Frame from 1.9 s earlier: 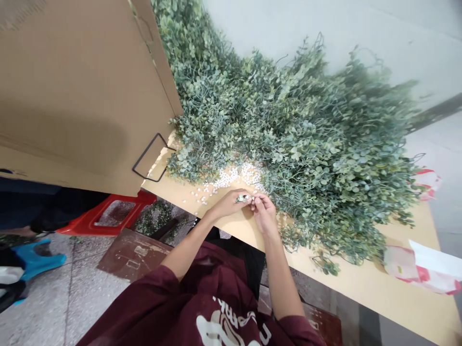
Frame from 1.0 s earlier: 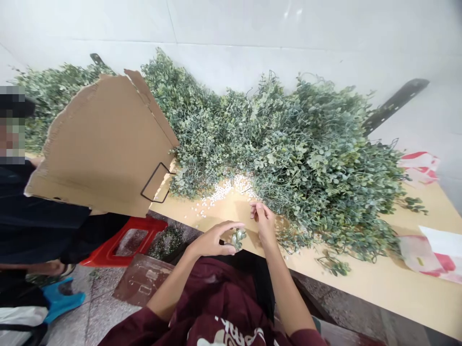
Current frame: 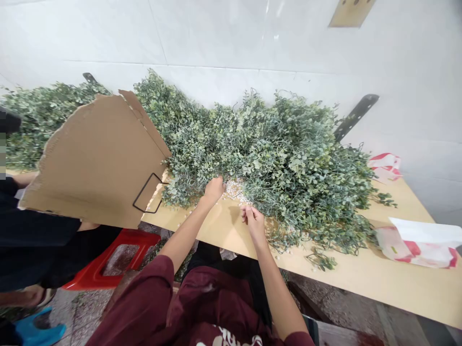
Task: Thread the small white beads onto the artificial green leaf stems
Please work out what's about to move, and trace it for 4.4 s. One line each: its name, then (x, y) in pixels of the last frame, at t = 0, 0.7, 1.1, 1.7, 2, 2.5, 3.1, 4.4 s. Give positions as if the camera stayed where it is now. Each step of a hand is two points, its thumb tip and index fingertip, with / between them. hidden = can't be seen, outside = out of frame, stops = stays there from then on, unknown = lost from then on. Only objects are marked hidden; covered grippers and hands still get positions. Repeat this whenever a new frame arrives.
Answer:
left hand: (224, 184)/(223, 183) (228, 219)/(223, 205) (234, 219)/(238, 209) (212, 209)/(220, 210) (225, 216)/(225, 203) (221, 208)/(228, 210) (224, 209)/(230, 213) (228, 213)/(232, 217)
right hand: (247, 206)/(241, 210) (235, 213)/(233, 220) (235, 215)/(237, 227) (224, 211)/(225, 218) (226, 212)/(228, 216) (237, 206)/(236, 206) (237, 205)/(240, 205) (241, 203)/(242, 204)

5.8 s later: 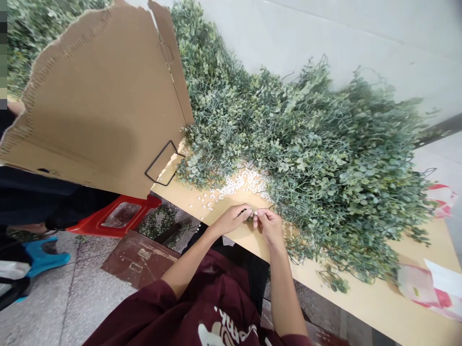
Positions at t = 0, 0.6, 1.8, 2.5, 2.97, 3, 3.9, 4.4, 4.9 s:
right hand: (257, 211)/(255, 218) (257, 210)/(255, 216) (253, 212)/(253, 216) (255, 212)/(254, 215) (255, 213)/(255, 217) (255, 214)/(254, 218) (253, 214)/(253, 217) (253, 214)/(253, 215) (261, 202)/(258, 203)

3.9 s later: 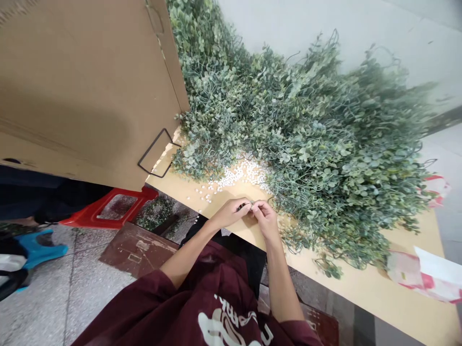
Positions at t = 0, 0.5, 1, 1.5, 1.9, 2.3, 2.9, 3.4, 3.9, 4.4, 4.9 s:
left hand: (252, 206)/(249, 213) (250, 203)/(248, 212) (249, 204)/(247, 210) (245, 203)/(248, 199) (251, 208)/(254, 201) (255, 207)/(256, 206) stops
right hand: (253, 206)/(253, 209) (252, 206)/(252, 207) (261, 194)/(258, 195) (252, 186)/(252, 189) (255, 191)/(256, 193) (262, 196)/(262, 197) (261, 201)/(259, 205) stops

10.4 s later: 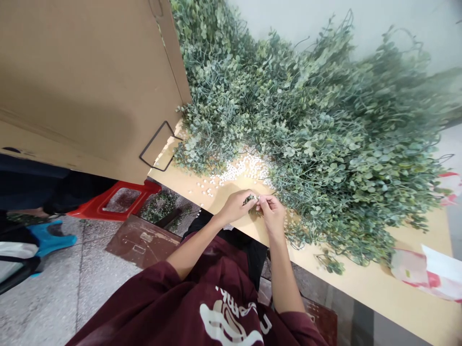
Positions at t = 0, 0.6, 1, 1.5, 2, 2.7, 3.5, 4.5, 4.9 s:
green leaf sprig: (251, 200) (251, 199) (251, 199) (246, 195) (252, 205) (249, 203) (247, 202) (247, 203) (252, 217)
left hand: (256, 200)/(256, 203) (257, 198)/(256, 201) (256, 194)/(258, 201) (253, 196)/(254, 195) (254, 211)/(254, 205) (258, 208)/(256, 205) (257, 204)/(253, 210) (258, 205)/(253, 209) (259, 227)/(264, 217)
right hand: (261, 198)/(259, 200) (261, 198)/(259, 198) (261, 199)/(260, 197) (252, 185)/(253, 183) (253, 188)/(254, 191) (269, 204)/(267, 202) (260, 208)/(257, 206) (258, 208)/(256, 206) (271, 211)/(263, 210)

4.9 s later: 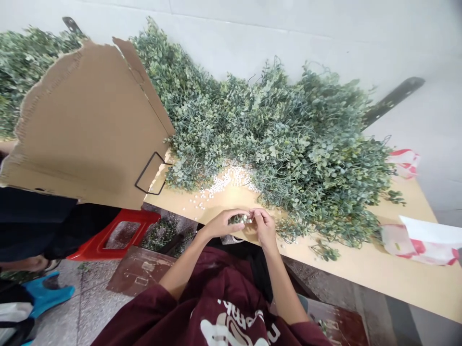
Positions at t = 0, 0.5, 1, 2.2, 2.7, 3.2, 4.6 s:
green leaf sprig: (240, 219) (233, 250) (233, 250) hidden hidden hidden hidden
green leaf sprig: hidden hidden hidden (195, 169) (230, 193) (231, 192) (250, 213)
left hand: (246, 225)/(251, 217) (231, 233)/(236, 230) (215, 172)/(212, 165) (194, 164)/(193, 166) (224, 204)/(227, 207) (217, 187)/(226, 180) (206, 177)/(210, 170)
right hand: (255, 210)/(250, 212) (256, 211)/(250, 212) (249, 230)/(241, 237) (223, 257)/(216, 249) (225, 193)/(227, 186) (233, 190)/(229, 197) (242, 222)/(243, 224)

